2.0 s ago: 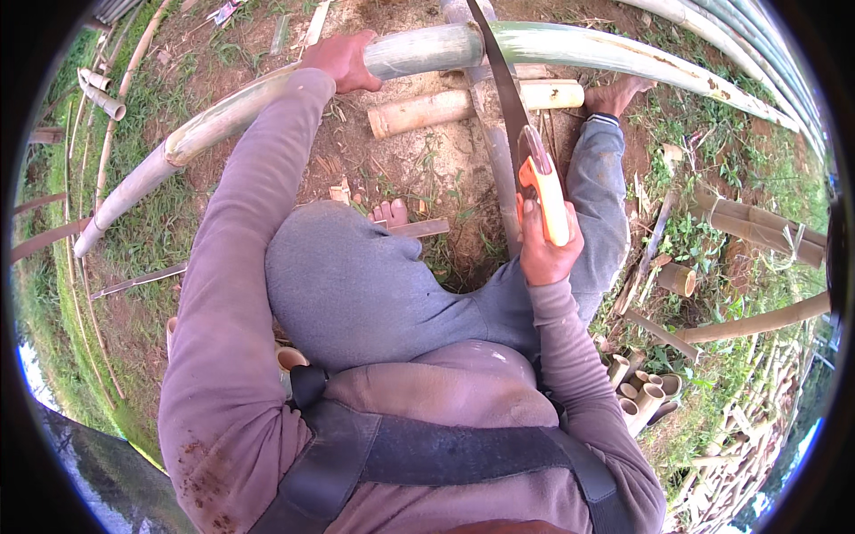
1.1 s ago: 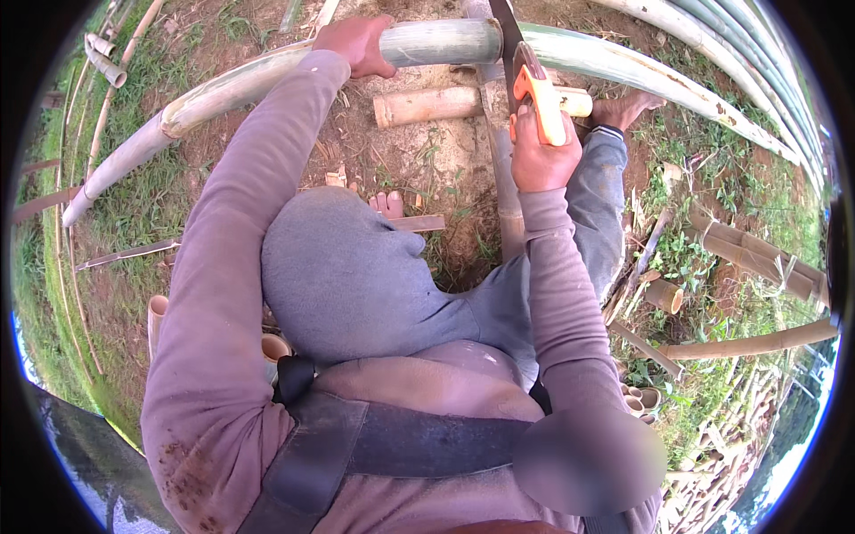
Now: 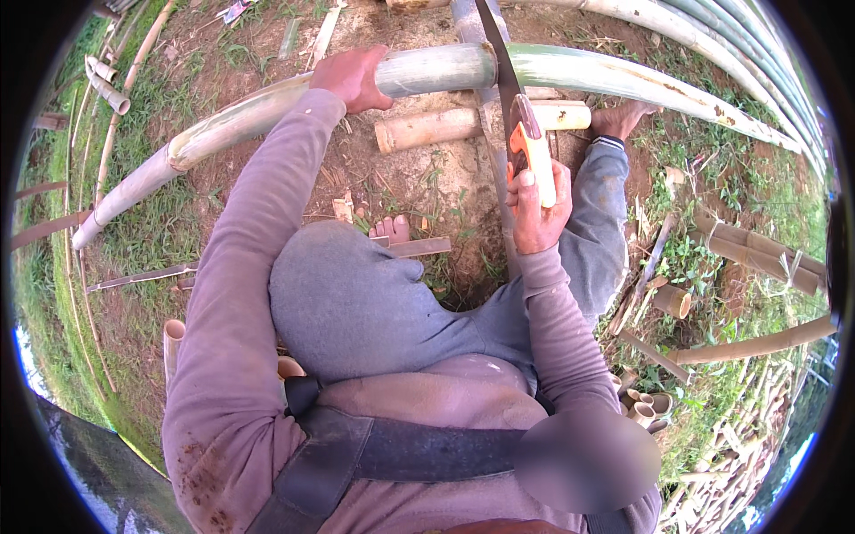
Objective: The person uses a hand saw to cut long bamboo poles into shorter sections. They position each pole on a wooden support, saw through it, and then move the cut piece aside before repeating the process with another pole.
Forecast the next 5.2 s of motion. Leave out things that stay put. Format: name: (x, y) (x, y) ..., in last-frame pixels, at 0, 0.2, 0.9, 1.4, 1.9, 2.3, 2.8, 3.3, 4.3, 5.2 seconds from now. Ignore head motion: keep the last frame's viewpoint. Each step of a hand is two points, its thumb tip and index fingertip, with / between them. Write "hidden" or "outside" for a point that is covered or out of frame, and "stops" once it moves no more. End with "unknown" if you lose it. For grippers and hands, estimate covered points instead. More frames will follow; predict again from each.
hand saw with orange handle: (518, 109) (520, 107) (528, 97) (524, 92) (525, 86) (543, 200) (546, 226) (546, 229) (534, 188) (523, 101)
right hand: (520, 172)/(527, 163) (527, 161)/(538, 145) (541, 141)/(550, 124) (535, 130)/(544, 114) (533, 135)/(542, 118) (552, 252)/(566, 222) (555, 286)/(568, 251) (550, 286)/(567, 251) (541, 244)/(555, 215) (525, 153)/(538, 132)

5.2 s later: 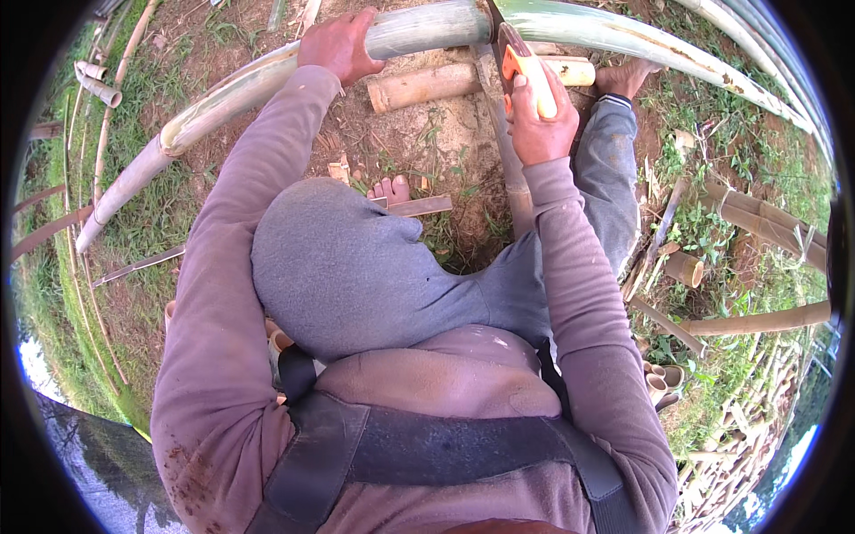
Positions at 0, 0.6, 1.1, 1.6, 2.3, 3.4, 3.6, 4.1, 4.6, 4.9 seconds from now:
hand saw with orange handle: (513, 48) (511, 49) (512, 58) (515, 89) (510, 66) (507, 59) (528, 164) (523, 147) (502, 76) (520, 127)
long green bamboo pole: (644, 41) (641, 41) (640, 39) (631, 36) (641, 38) (639, 35) (626, 30) (629, 30) (642, 34) (640, 35)
right hand: (520, 100)/(532, 80) (512, 91)/(528, 72) (519, 108)/(533, 84) (523, 144)/(541, 118) (516, 120)/(528, 99) (510, 104)/(524, 81) (531, 215)/(542, 184) (531, 198)/(543, 169) (506, 128)/(516, 104) (532, 194)/(542, 164)

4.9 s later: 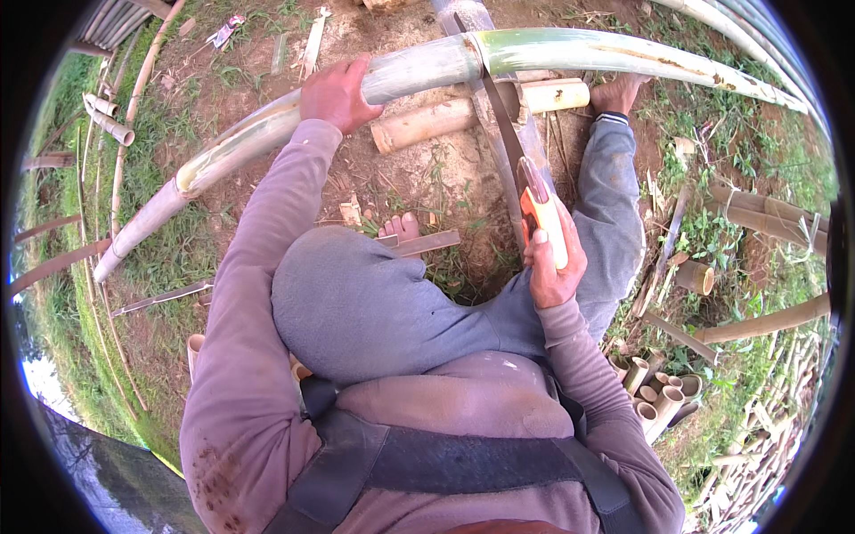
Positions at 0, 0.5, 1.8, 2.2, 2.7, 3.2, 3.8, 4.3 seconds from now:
hand saw with orange handle: (524, 163) (502, 132) (509, 185) (510, 204) (510, 190) (485, 111) (511, 177) (506, 166)
pale grey-green bamboo section: (240, 142) (244, 141) (250, 137) (250, 138) (250, 136) (248, 133) (255, 151) (254, 154)
long green bamboo pole: (637, 56) (639, 57) (618, 64) (577, 60) (575, 61) (670, 59) (648, 62) (648, 62)
left hand: (376, 105)/(364, 59) (376, 106)/(363, 60) (375, 103)/(362, 57) (371, 103)/(357, 57) (370, 103)/(358, 56) (374, 106)/(361, 53) (386, 117)/(374, 69) (388, 121)/(375, 72)
right hand: (537, 228)/(547, 197) (519, 188)/(531, 160) (520, 228)/(537, 197) (527, 255)/(543, 221) (527, 241)/(541, 207) (505, 162)/(523, 134) (533, 235)/(554, 197) (524, 221)/(541, 188)

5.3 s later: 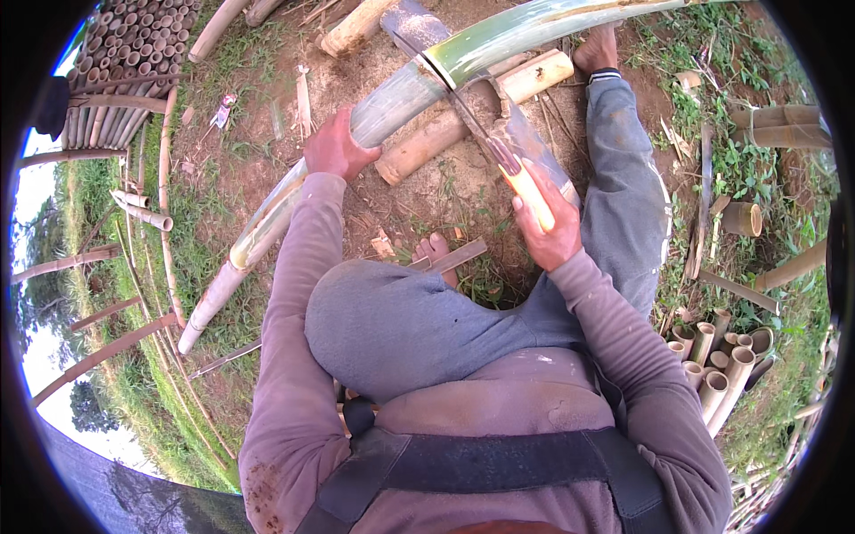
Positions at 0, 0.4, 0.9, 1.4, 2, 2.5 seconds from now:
hand saw with orange handle: (494, 147) (467, 107) (476, 119) (539, 193) stops
pale grey-green bamboo section: (277, 208) (276, 206) (280, 205) (274, 269) (306, 268) (308, 256)
long green bamboo pole: (568, 13) (550, 24) (519, 29) stops
left hand: (376, 148)/(349, 108) (376, 143)/(348, 102) (376, 153)/(350, 113) (390, 236)/(372, 184) (251, 315)/(256, 288) (246, 341)/(253, 306)
right hand: (519, 203)/(528, 164) (488, 152)/(498, 120) (503, 170)/(513, 134) (469, 180)/(476, 123) (642, 64)/(604, 53) outside

